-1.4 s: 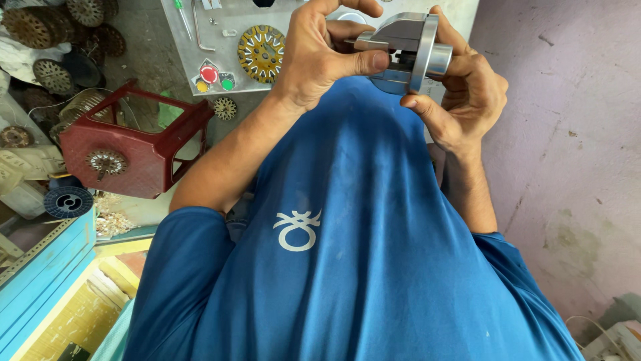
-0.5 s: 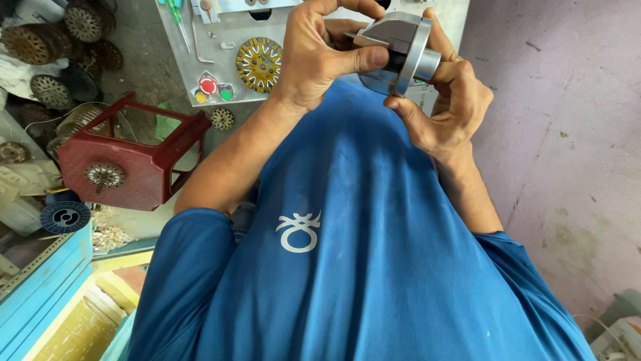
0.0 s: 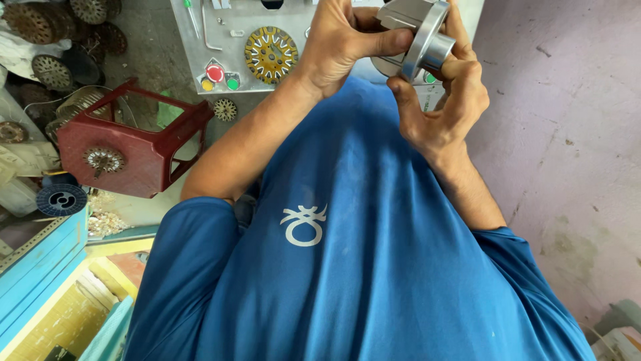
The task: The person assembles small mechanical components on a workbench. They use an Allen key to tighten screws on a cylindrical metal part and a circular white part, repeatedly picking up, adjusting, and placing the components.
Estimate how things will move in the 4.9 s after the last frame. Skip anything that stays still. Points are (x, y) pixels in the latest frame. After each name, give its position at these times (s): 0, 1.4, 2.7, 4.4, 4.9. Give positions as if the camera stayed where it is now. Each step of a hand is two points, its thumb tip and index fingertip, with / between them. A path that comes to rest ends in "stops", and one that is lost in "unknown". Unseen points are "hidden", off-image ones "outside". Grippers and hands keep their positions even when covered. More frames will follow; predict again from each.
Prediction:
round flanged metal fixture: (413, 40) (263, 68) (307, 78) (423, 51) (421, 52)
steel Allen key: hidden (319, 23) (328, 97) hidden hidden
left hand: (404, 41)/(407, 5) (244, 72)/(268, 29) (296, 73)/(328, 44) (415, 42)/(434, 26) (417, 41)/(433, 24)
right hand: (388, 75)/(438, 68) (325, 15)/(322, 3) (317, 120)/(320, 67) unknown

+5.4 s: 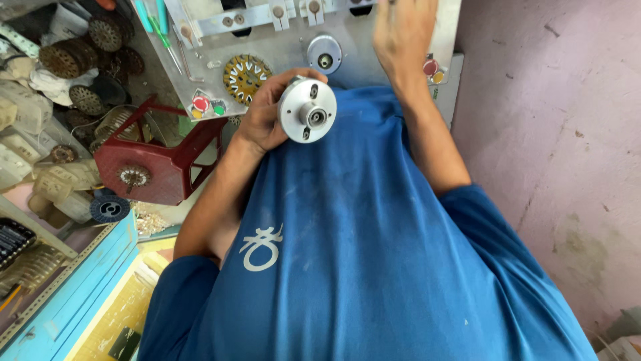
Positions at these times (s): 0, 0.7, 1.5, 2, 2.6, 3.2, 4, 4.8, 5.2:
round flanged metal fixture: (306, 110) (316, 100) (318, 88) (330, 82) (326, 78) (320, 84) (302, 104) (269, 111) (260, 120)
steel Allen key: (392, 12) (419, 66) hidden hidden hidden hidden (418, 62) (280, 173) (263, 162)
left hand: (285, 106)/(318, 74) (297, 96)/(328, 68) (304, 86)/(328, 54) (313, 75)/(335, 45) (306, 72)/(334, 48) (300, 75)/(328, 48) (278, 104)/(317, 69) (246, 110)/(271, 80) (237, 119)/(268, 86)
right hand: (395, 10)/(403, 7) (419, 63)/(423, 62) unknown

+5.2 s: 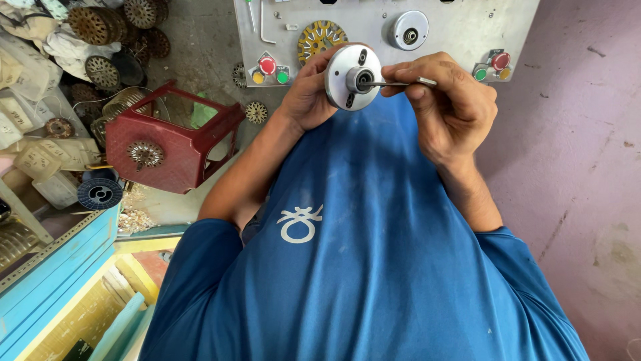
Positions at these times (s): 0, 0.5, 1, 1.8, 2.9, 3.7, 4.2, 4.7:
round flanged metal fixture: (353, 77) (365, 77) (374, 68) (426, 83) (424, 63) (412, 66) (411, 65) (406, 69)
steel Allen key: (403, 83) (430, 97) (418, 117) (509, 126) (505, 105) (469, 43) (443, 59) (440, 61)
left hand: (336, 69)/(364, 47) (350, 67)/(379, 48) (373, 47)/(395, 45) (423, 56)/(441, 69) (422, 52)/(437, 32) (420, 14)/(432, 40) (410, 15)/(425, 37) (411, 24)/(421, 52)
right hand: (410, 82)/(402, 68) (402, 103)/(415, 86) (429, 122)/(428, 102) (480, 125)/(507, 107) (482, 92)/(500, 94) (471, 53)/(479, 37) (447, 69)/(453, 46) (445, 77)/(444, 51)

